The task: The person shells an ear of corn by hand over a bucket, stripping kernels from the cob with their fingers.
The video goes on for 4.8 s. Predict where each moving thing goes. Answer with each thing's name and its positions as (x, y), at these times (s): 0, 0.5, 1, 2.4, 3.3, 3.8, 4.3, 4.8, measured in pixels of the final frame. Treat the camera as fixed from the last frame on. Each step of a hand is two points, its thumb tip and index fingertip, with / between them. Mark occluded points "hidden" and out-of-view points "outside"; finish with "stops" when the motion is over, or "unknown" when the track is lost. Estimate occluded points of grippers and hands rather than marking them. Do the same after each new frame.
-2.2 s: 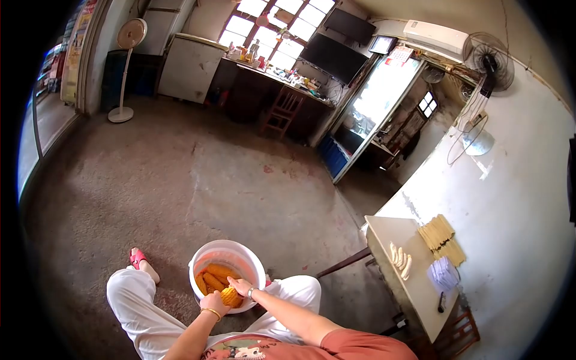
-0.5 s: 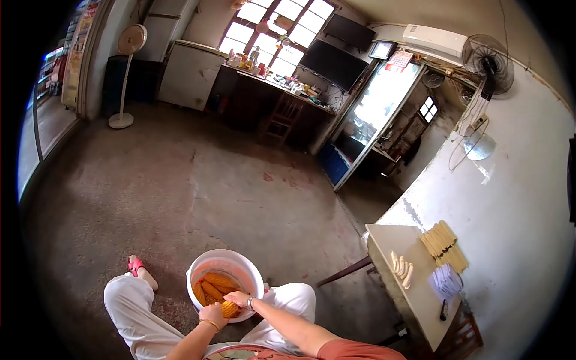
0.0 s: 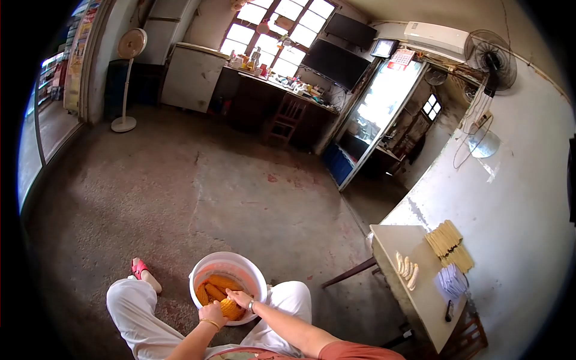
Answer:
left hand: (228, 319)/(216, 309) (228, 319)/(216, 309) (230, 319)/(218, 310) (231, 317)/(215, 310) (234, 320)/(219, 315) (233, 315)/(220, 310) (233, 315)/(226, 316) (234, 318)/(223, 316)

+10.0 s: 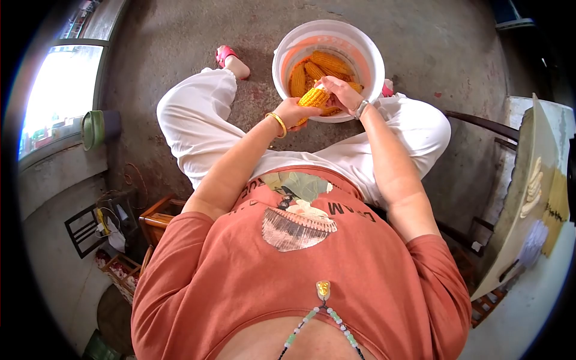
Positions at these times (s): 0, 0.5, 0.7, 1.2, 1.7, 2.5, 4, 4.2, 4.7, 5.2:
left hand: (321, 111)/(313, 114) (321, 112)/(311, 115) (324, 112)/(312, 114) (330, 106)/(316, 111) (326, 107)/(317, 113) (324, 107)/(317, 110) (317, 105)/(317, 113) (314, 105)/(315, 114) (324, 110)/(319, 115) (320, 111)/(303, 102)

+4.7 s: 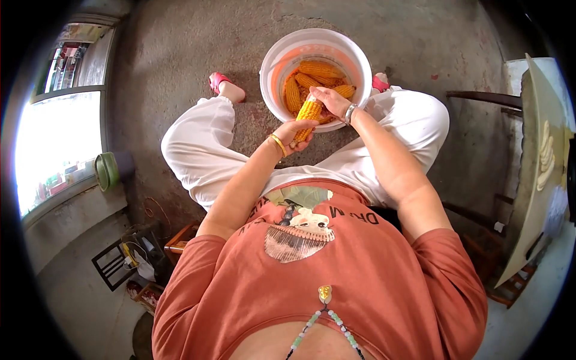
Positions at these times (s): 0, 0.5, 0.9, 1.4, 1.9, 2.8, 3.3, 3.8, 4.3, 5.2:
left hand: (315, 122)/(312, 127) (313, 122)/(295, 117) (313, 122)/(296, 117) (311, 122)/(297, 114) (310, 120)/(301, 118) (313, 120)/(299, 116) (309, 116)/(292, 100) (313, 119)/(302, 111) (312, 120)/(300, 114) (310, 121)/(295, 111)
right hand: (309, 89)/(309, 99) (309, 87)/(308, 94) (307, 91)/(310, 95) (307, 91)/(308, 96) (307, 92)/(304, 92) (312, 81)/(309, 91) (315, 78)/(309, 84) (312, 83)/(308, 84) (309, 89)/(311, 88) (311, 86)/(310, 89)

